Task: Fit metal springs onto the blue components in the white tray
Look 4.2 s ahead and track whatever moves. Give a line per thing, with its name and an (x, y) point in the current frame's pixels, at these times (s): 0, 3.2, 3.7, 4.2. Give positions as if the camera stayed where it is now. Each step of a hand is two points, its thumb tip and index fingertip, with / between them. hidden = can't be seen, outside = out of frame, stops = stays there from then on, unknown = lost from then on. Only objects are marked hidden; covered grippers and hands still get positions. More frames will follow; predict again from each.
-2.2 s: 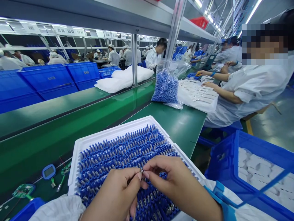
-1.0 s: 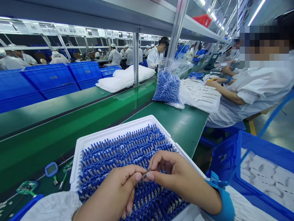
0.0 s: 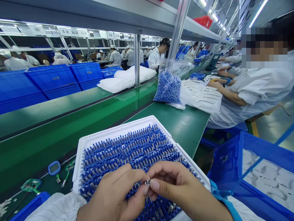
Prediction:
handful of metal springs: hidden hidden (112, 180) (117, 174)
right hand: (149, 183)/(146, 182) (163, 130)/(161, 133) (163, 133)/(161, 136) (146, 159)/(143, 150)

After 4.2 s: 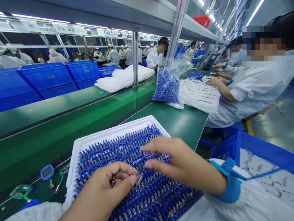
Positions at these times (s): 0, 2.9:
left hand: (140, 175)/(136, 176) outside
right hand: (145, 163)/(141, 153) (167, 143)/(164, 139)

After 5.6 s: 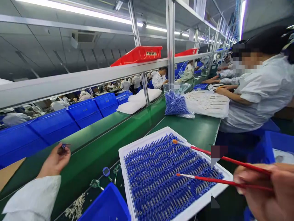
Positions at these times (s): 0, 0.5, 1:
pair of red-handled brushes: (230, 171) (220, 180) outside
small green circuit board: (62, 149) (56, 198) outside
right hand: (265, 168)/(257, 174) (170, 174)/(166, 172) outside

